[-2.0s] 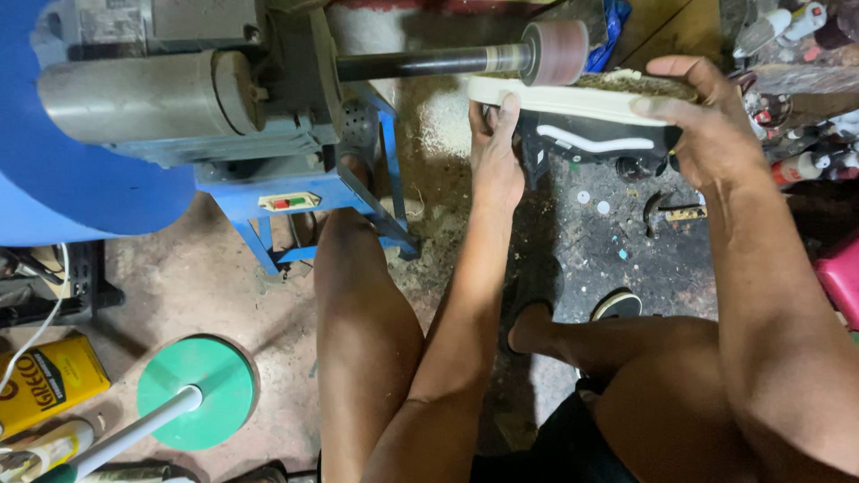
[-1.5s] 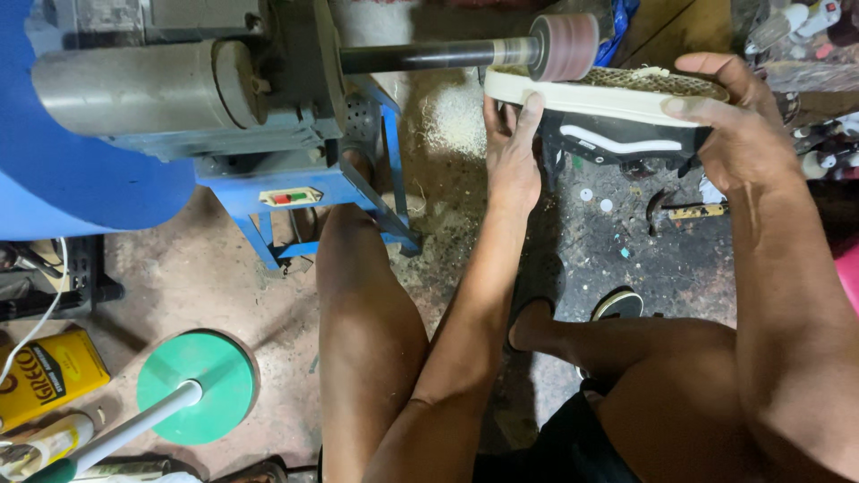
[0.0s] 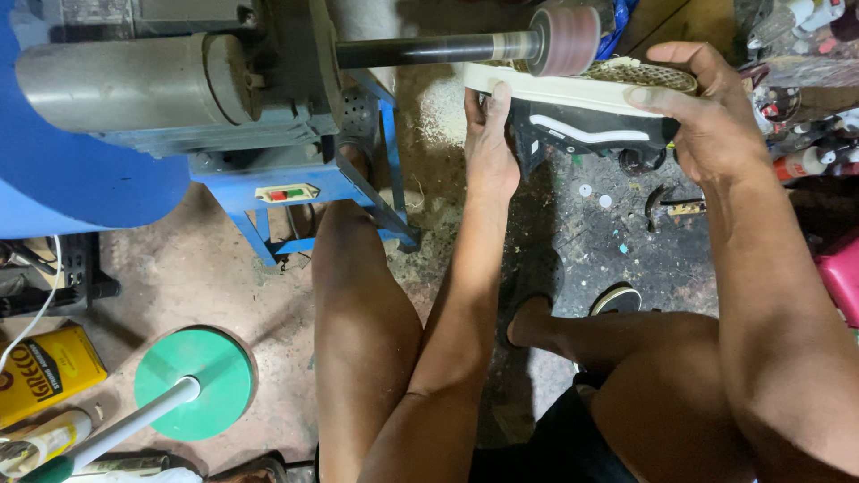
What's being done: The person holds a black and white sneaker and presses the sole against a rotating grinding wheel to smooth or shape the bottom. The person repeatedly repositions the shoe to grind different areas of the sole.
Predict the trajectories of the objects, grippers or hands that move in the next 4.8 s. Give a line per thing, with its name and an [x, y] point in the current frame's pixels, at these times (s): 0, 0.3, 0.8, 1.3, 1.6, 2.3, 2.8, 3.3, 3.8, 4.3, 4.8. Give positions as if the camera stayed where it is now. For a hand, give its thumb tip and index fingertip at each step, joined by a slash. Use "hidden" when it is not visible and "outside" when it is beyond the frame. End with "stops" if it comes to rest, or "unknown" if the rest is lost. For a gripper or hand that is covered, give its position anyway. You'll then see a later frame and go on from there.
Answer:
black and white sneaker: [585, 107] [597, 109] [609, 117] [576, 133] [584, 135] [620, 132] [634, 114] [624, 117] [621, 114] stops
left hand: [500, 94]/[477, 73] [512, 96]/[486, 75] [528, 96]/[505, 70] [496, 80]/[525, 75] [502, 73]/[528, 61] [533, 90]/[520, 59] [537, 97]/[525, 73] [535, 94]/[518, 70] [533, 91]/[520, 70] [530, 92]/[510, 68] [523, 93]/[513, 74]
right hand: [637, 97]/[656, 56] [652, 100]/[670, 55] [662, 123]/[672, 78] [587, 157]/[634, 89] [601, 153]/[641, 86] [661, 165]/[687, 94] [702, 124]/[718, 70] [695, 118]/[704, 67] [692, 118]/[701, 69] [692, 113]/[706, 63] [665, 117]/[687, 66]

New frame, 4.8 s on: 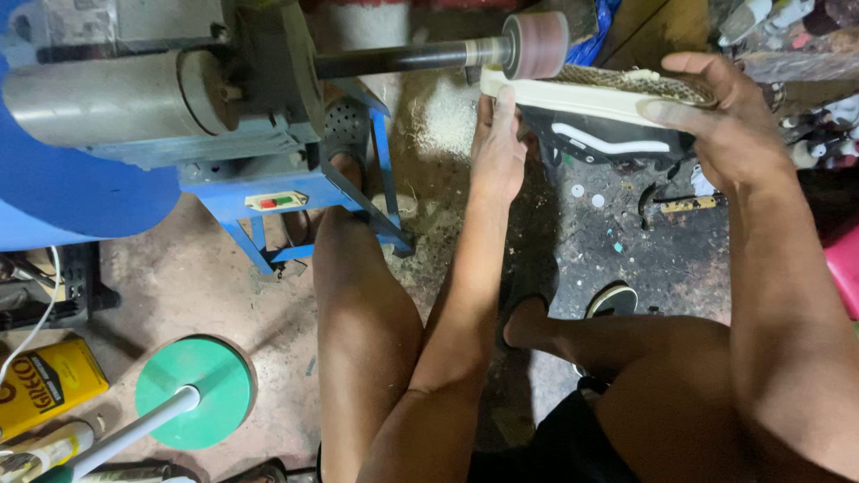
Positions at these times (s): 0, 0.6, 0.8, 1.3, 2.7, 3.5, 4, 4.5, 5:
black and white sneaker: [597, 113] [603, 110] [603, 109] [616, 109] [570, 122] [556, 104] stops
left hand: [506, 97]/[498, 78] [513, 92]/[498, 72] [515, 94]/[498, 72] [531, 95]/[497, 75] [528, 110]/[485, 83] [539, 103]/[496, 75] [538, 100]/[503, 73] [541, 104]/[502, 67] [544, 104]/[502, 63]
right hand: [646, 115]/[667, 64] [658, 108]/[677, 54] [664, 109]/[683, 62] [683, 109]/[695, 60] [587, 144]/[618, 91] [560, 118]/[565, 70] [575, 109]/[581, 73] [571, 116]/[582, 78] [569, 116]/[581, 81]

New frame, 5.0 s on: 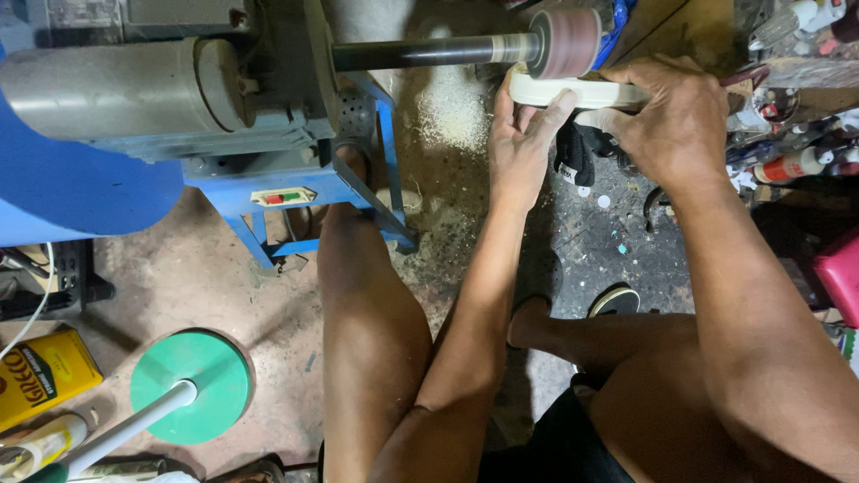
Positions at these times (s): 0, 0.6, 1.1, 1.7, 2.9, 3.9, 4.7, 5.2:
left hand: [570, 104]/[527, 59] [553, 105]/[521, 74] [554, 103]/[519, 69] [545, 102]/[529, 79] [567, 107]/[523, 75] [582, 100]/[524, 63] [568, 103]/[527, 69] [571, 103]/[529, 66]
right hand: [595, 117]/[610, 82] [593, 118]/[601, 83] [591, 120]/[606, 83] [585, 118]/[610, 84] [572, 121]/[592, 86] [578, 113]/[600, 78] [571, 114]/[599, 85] [577, 115]/[605, 81]

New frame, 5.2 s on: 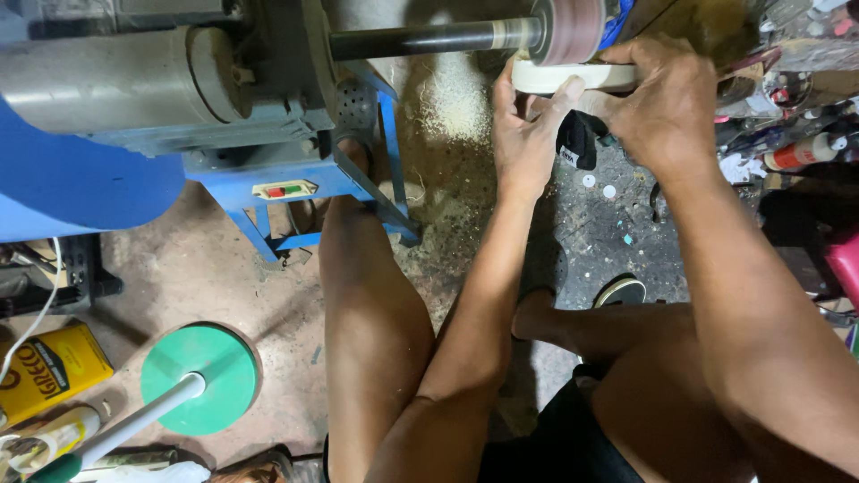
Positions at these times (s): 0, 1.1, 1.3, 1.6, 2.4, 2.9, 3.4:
black and white sneaker: [582, 91] [540, 100] [548, 100] [545, 93] [546, 85] [545, 87] [538, 88]
left hand: [574, 94]/[531, 56] [564, 111]/[500, 73] [555, 111]/[512, 72] [553, 107]/[502, 61] [554, 99]/[501, 55] [556, 101]/[496, 58] [558, 96]/[492, 54]
right hand: [580, 106]/[609, 71] [571, 98]/[588, 74] [526, 119]/[567, 86] [526, 109]/[567, 73] [528, 88]/[559, 68] [526, 89]/[556, 62] [522, 91]/[545, 61]

